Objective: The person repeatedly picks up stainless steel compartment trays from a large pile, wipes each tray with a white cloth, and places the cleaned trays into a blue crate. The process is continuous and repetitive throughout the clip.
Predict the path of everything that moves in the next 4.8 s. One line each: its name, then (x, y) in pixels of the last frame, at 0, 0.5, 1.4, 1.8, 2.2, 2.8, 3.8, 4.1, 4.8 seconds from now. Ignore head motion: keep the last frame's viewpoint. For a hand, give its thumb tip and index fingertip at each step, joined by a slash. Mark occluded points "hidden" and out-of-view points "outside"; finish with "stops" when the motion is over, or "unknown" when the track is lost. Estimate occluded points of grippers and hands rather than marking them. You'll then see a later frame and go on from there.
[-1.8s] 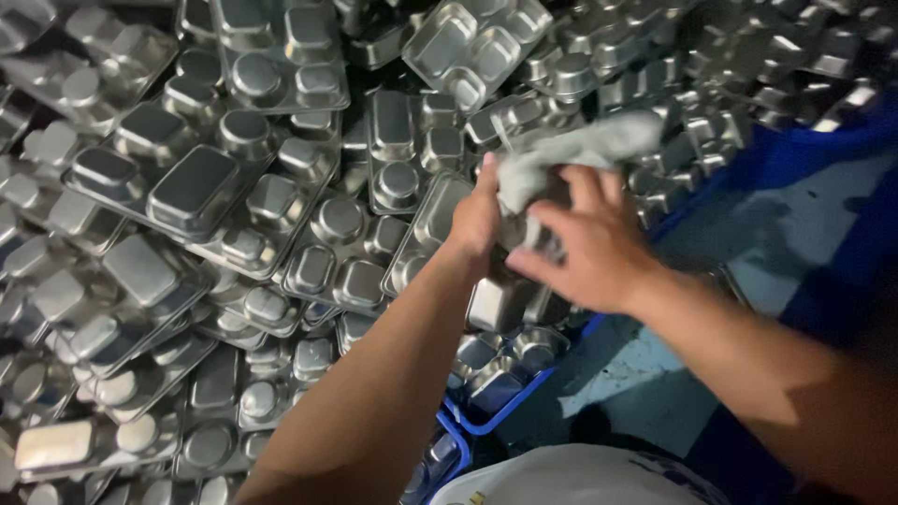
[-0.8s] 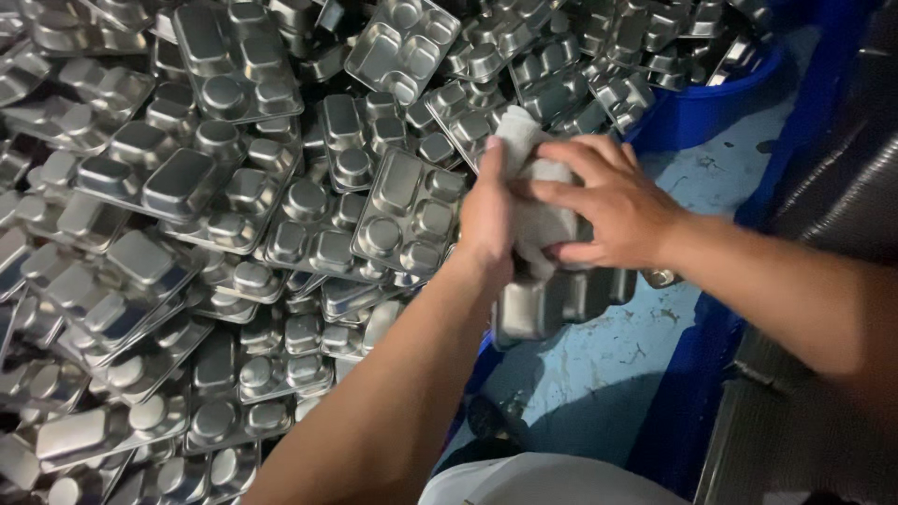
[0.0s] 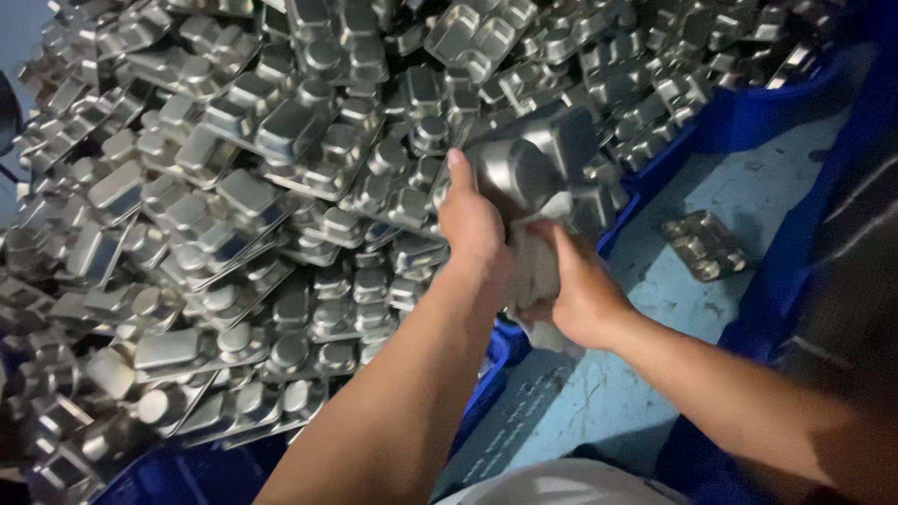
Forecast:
white cloth: (535, 278) (490, 284) (587, 289) (617, 289) (558, 249) (585, 274) (523, 313) (502, 299) (586, 266)
steel compartment tray: (540, 196) (432, 244) (459, 291) (483, 319) (476, 319) (453, 303) (441, 251) (473, 318) (424, 272)
left hand: (448, 148)/(486, 164) (321, 206)/(380, 210) (332, 261)/(396, 249) (329, 294)/(397, 287) (356, 294)/(409, 289) (295, 285)/(343, 271) (308, 265)/(369, 280) (438, 307)/(437, 311) (319, 287)/(362, 267)
right hand: (529, 312)/(536, 228) (500, 304)/(491, 227) (557, 246)/(597, 235) (605, 207)/(598, 227) (557, 250)/(568, 228) (564, 225)/(545, 239) (540, 274)/(523, 274) (527, 240)/(486, 253) (543, 268)/(566, 248)

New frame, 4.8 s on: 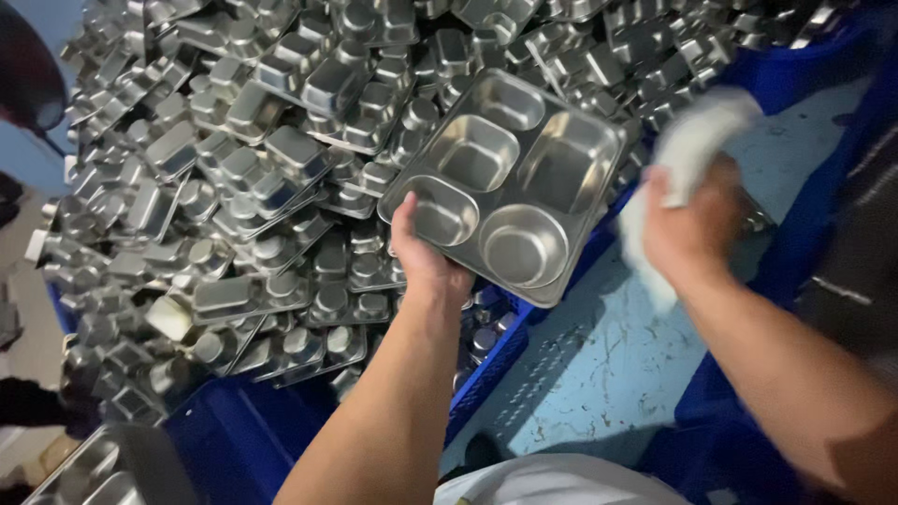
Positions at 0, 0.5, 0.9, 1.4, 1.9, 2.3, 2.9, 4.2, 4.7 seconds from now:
white cloth: (681, 175) (538, 270) (587, 302) (587, 290) (605, 229) (604, 248) (555, 267) (411, 360) (329, 344)
steel compartment tray: (505, 185) (500, 181) (524, 196) (516, 213) (522, 251) (537, 264) (535, 267) (232, 447) (106, 468)
left hand: (405, 196)/(442, 181) (412, 199)/(440, 183) (414, 199)/(461, 179) (423, 212)/(462, 203) (442, 239)/(480, 231) (446, 241)/(481, 234) (459, 227)/(493, 229) (205, 366)/(211, 363) (273, 411)/(253, 439)
right hand: (633, 178)/(658, 158) (549, 210)/(536, 208) (555, 226)/(579, 220) (552, 262)/(557, 229) (581, 215)/(588, 187) (598, 248)/(596, 204) (525, 279)/(517, 223) (355, 329)/(355, 312) (329, 284)/(328, 285)

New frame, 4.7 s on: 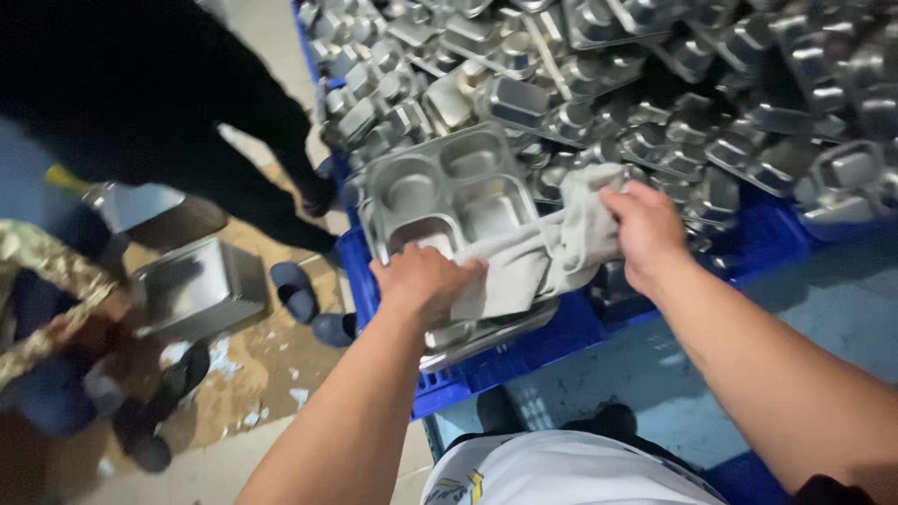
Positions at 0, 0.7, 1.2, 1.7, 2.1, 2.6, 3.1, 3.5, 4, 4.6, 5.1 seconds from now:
white cloth: (561, 245) (834, 282) outside outside outside outside outside outside outside outside outside
left hand: (479, 270)/(436, 277) (721, 297)/(736, 268) (886, 282)/(865, 261) outside outside (872, 98)/(841, 119) (851, 95)/(839, 114) outside outside outside outside
right hand: (604, 190)/(593, 188) outside outside outside outside outside outside outside outside outside outside

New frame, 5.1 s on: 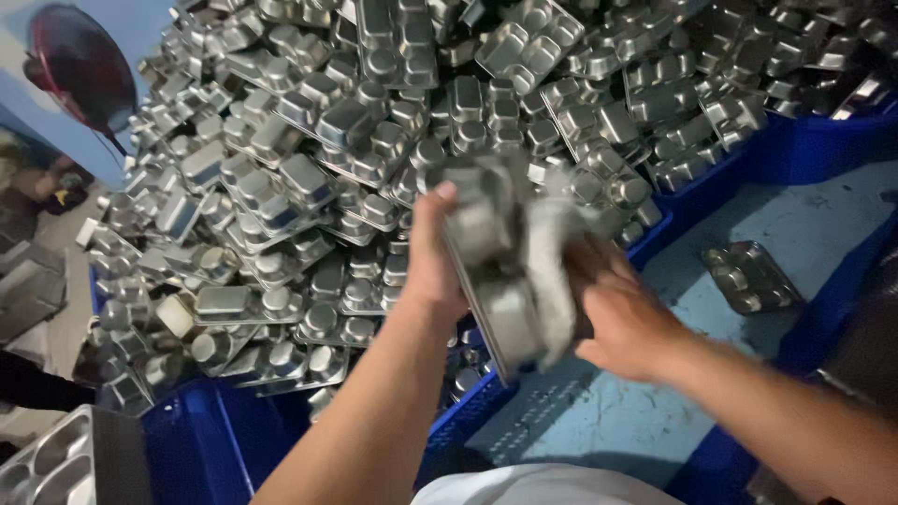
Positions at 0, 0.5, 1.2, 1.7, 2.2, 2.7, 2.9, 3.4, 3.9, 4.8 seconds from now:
white cloth: (554, 267) (578, 351) (546, 199) (582, 293) (615, 309) (643, 299) (582, 307) (697, 288) (583, 360) (599, 299)
steel compartment tray: (498, 267) (483, 256) (495, 298) (487, 279) (544, 249) (551, 282) (542, 270) (590, 305) (573, 372) (458, 397)
left hand: (444, 188)/(496, 190) (404, 228)/(472, 218) (468, 335)/(491, 223) (502, 419)/(559, 287) (467, 297)/(403, 241) (474, 283)/(511, 279) (472, 255)/(504, 260) (513, 272)/(533, 269) (525, 284)/(548, 297) (385, 293)/(414, 303)
right hand: (575, 346)/(567, 299) (569, 334)/(552, 314) (551, 240)/(505, 232) (588, 258)/(528, 273) (600, 286)/(603, 287) (576, 303)/(597, 299) (532, 328)/(549, 337) (656, 267)/(663, 281) (569, 302)/(576, 300) (539, 338)/(591, 317)

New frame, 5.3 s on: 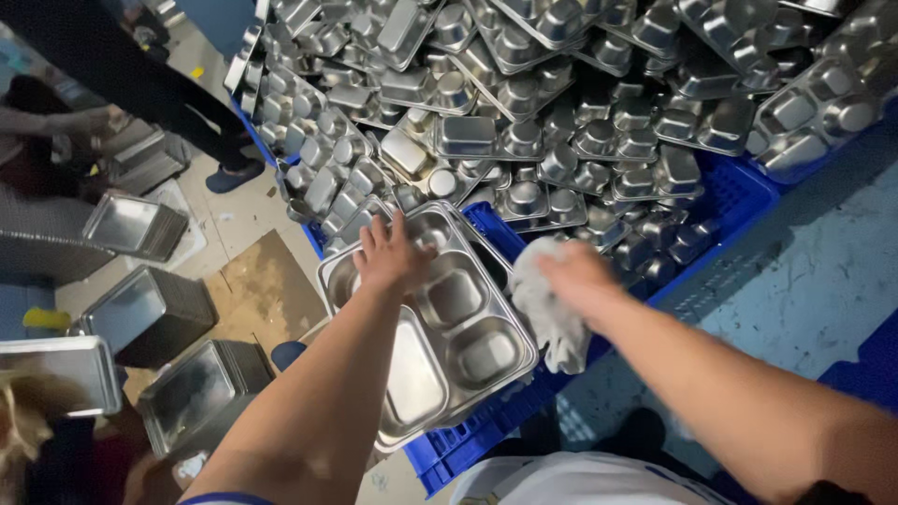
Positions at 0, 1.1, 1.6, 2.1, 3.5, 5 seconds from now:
white cloth: (547, 302) outside outside outside outside outside
steel compartment tray: (826, 55) (826, 55) (826, 55) outside outside outside
left hand: (433, 248)/(392, 210) outside outside outside outside outside
right hand: (537, 259)/(545, 263) outside outside outside outside outside

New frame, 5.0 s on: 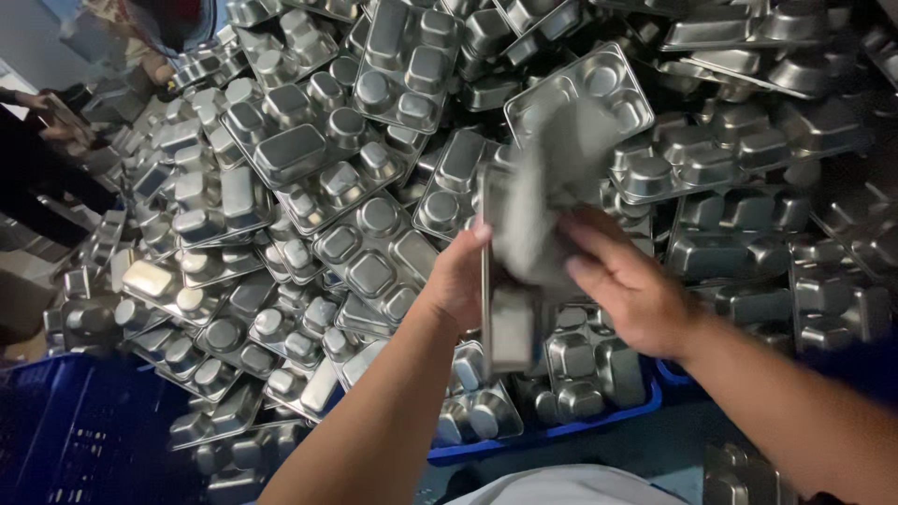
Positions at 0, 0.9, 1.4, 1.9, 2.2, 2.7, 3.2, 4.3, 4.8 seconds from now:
white cloth: (554, 182) (490, 299) (587, 318) (570, 296) (618, 260) (635, 265) (664, 223) (529, 315) (591, 279)
steel compartment tray: (516, 274) (497, 284) (500, 239) (520, 230) (504, 233) (525, 243) (553, 270) (485, 228) (527, 215)
left hand: (486, 227)/(520, 206) (470, 182)/(503, 184) (419, 183)/(464, 174) (441, 202)/(488, 187) (398, 194)/(450, 174) (413, 214)/(471, 190) (440, 232)/(490, 220) (405, 188)/(433, 173) (525, 301)/(505, 219)
right hand: (571, 259)/(551, 222) (504, 367)/(504, 280) (568, 318)/(561, 288) (542, 289)/(568, 231) (607, 225)/(629, 211) (616, 200)/(601, 206) (718, 131)/(679, 161) (580, 239)/(551, 255) (578, 225)/(576, 237)

